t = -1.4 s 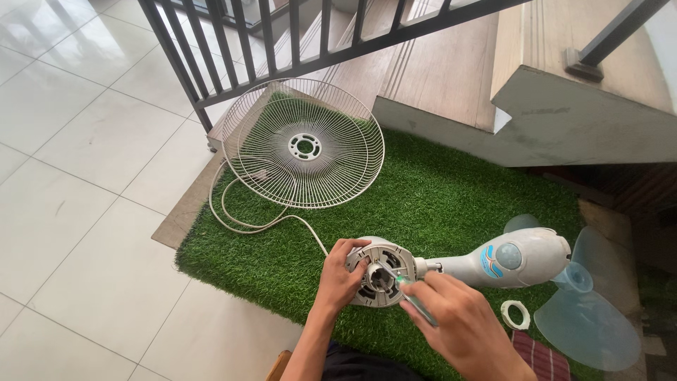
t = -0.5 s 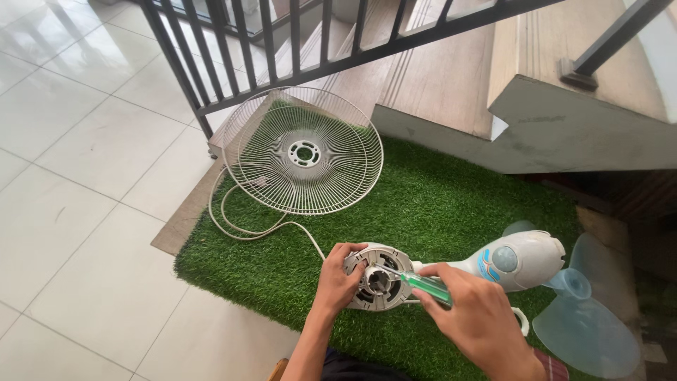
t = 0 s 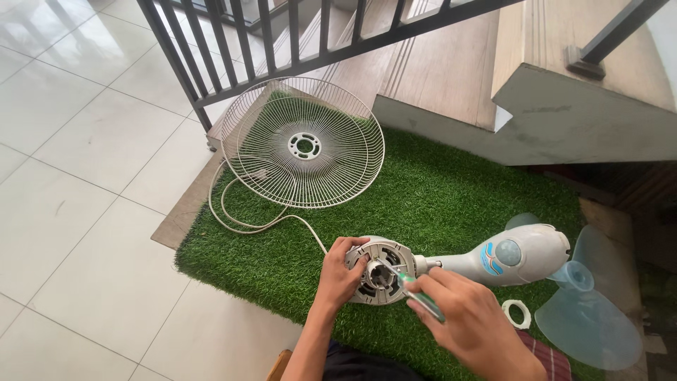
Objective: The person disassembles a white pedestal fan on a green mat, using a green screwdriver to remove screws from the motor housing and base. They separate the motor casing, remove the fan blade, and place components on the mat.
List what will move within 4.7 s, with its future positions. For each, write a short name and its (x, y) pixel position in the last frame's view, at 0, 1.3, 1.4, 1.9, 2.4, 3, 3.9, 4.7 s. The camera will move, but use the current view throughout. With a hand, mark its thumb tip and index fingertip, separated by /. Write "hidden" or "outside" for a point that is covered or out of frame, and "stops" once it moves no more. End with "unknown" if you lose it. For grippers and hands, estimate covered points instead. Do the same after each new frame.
green-handled screwdriver: (409, 284) (409, 281) (409, 278) (407, 274) (405, 281) (402, 272) (417, 260) (400, 240)
right hand: (410, 305)/(412, 286) (417, 305)/(412, 272) (411, 296)/(418, 271) (408, 295)/(408, 274) (404, 293)/(400, 276) (399, 282)/(408, 273) (405, 261)/(416, 247) (388, 247)/(398, 229)

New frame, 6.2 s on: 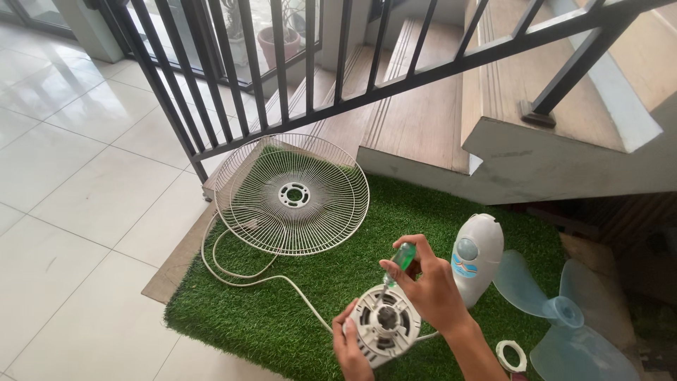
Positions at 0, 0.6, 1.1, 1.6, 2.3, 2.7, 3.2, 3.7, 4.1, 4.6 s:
green-handled screwdriver: (397, 267) (408, 271) (405, 272) (401, 274) (402, 280) (407, 275) (405, 281) (404, 281) (409, 281) (409, 284)
left hand: (348, 319)/(356, 306) (364, 296)/(360, 299) (364, 298)/(362, 294) (363, 298)/(362, 294) (362, 297)/(360, 294) (363, 297)/(361, 294) (352, 297)/(361, 296) stops
right hand: (383, 264)/(397, 247) (397, 278)/(399, 248) (405, 281)/(410, 249) (403, 274)/(412, 255) (406, 278)/(409, 264) (415, 274)/(418, 255) (411, 283)/(416, 264) (406, 282)/(407, 266) (410, 281)/(414, 263) (409, 283)/(414, 269)

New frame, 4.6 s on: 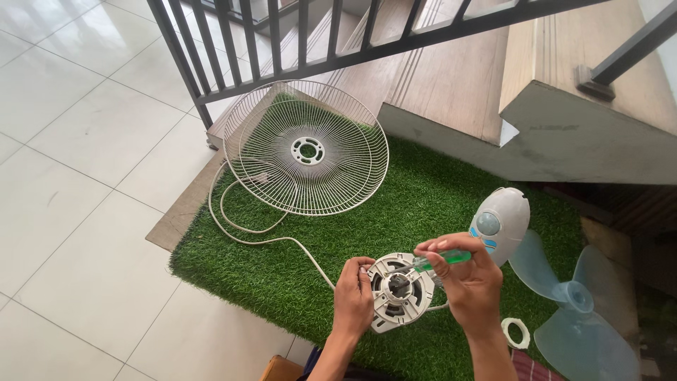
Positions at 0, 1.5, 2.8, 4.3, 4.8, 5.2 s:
green-handled screwdriver: (429, 261) (416, 254) (430, 256) (420, 246) (399, 229) (367, 254)
left hand: (362, 268)/(371, 266) (362, 267)/(370, 266) (384, 294)/(384, 274) (383, 297)/(387, 273) (384, 299)/(378, 276) (384, 297)/(383, 273)
right hand: (430, 260)/(437, 246) (423, 259)/(423, 234) (432, 261)/(444, 241) (398, 259)/(393, 258) (399, 250)/(395, 252) (392, 268)/(387, 261)

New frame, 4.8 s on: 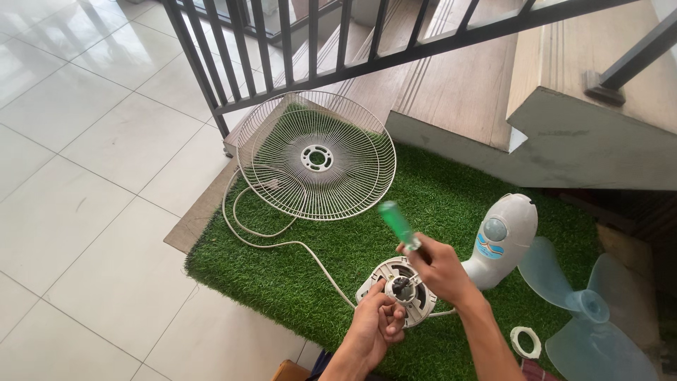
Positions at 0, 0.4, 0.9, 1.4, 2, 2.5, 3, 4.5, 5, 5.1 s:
green-handled screwdriver: (404, 232) (373, 256) (367, 256) (362, 253) (501, 250) (527, 329) (521, 333) outside outside outside
red striped cloth: (537, 373) (537, 373) (537, 373) (537, 373) (537, 373) (537, 373) (537, 373) outside (528, 352) (517, 350)
left hand: (390, 301)/(384, 279) (389, 299)/(389, 276) (390, 300)/(388, 274) (387, 302)/(385, 278) (379, 309)/(386, 307) (443, 357)/(451, 360) outside outside/(515, 369) (490, 334)/(495, 319) (473, 330)/(477, 315)
right hand: (405, 252)/(401, 255) (398, 270)/(393, 263) (389, 275)/(390, 269) (386, 275)/(387, 271) (484, 284)/(481, 281) (500, 347)/(500, 347) (506, 353)/(506, 349) outside outside outside

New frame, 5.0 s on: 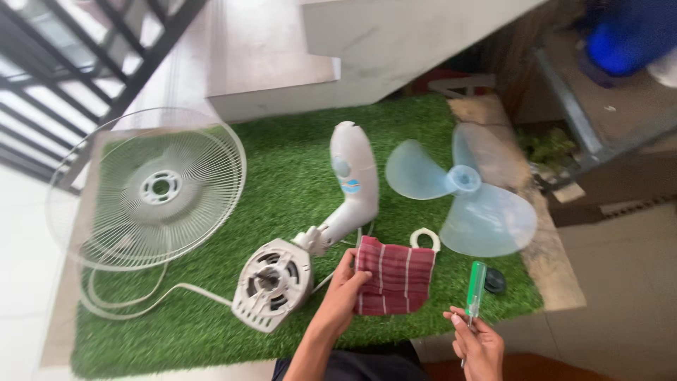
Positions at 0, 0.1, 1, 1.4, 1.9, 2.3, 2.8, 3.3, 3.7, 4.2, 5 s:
green-handled screwdriver: (474, 300) (463, 292) (368, 270) (370, 268) (431, 279) (473, 282) (459, 277) (488, 316) (496, 328) (491, 329) (488, 329)
red striped cloth: (395, 277) (373, 290) (153, 327) (139, 326) (165, 309) stops
left hand: (369, 273)/(371, 256) (341, 286)/(346, 266) (148, 332)/(132, 312) (152, 336)/(131, 323) (313, 366)/(321, 360) (369, 321)/(375, 315) (359, 310)/(366, 311) (382, 257)/(377, 240) (375, 250)/(374, 241) (397, 269)/(391, 259) (447, 300)/(441, 286)
right hand: (458, 323)/(455, 311) (449, 317)/(446, 305) (360, 295)/(355, 284) (367, 298)/(367, 288) (421, 310)/(420, 301) (457, 305)/(457, 300) (451, 299)/(453, 294) (465, 316)/(468, 335) (467, 328)/(472, 347) (459, 331)/(451, 331) (456, 332)/(448, 330)

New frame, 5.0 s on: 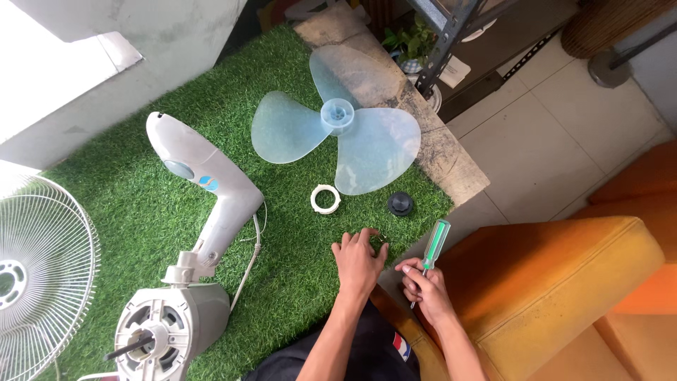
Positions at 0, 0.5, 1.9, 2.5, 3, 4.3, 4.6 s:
green-handled screwdriver: (433, 252) (456, 225) (462, 202) (455, 232) (432, 227) hidden hidden
white fan body with motor housing: (169, 330) (169, 330) (169, 330) (169, 330) (169, 330) (148, 351) (144, 351)
white plastic ring nut: (325, 199) (328, 199) (407, 214) stops
black round blade cap: (400, 203) (400, 203) (428, 199) stops
left hand: (386, 246)/(376, 234) (341, 212)/(314, 185) (411, 234)/(397, 196) (348, 256)/(344, 244) (281, 339)/(283, 327) outside/(129, 377) outside
right hand: (406, 269)/(400, 270) (416, 234)/(418, 219) (431, 214)/(439, 197) (430, 246)/(430, 231) (418, 244)/(412, 232) (194, 308)/(193, 299) (194, 302)/(196, 294)

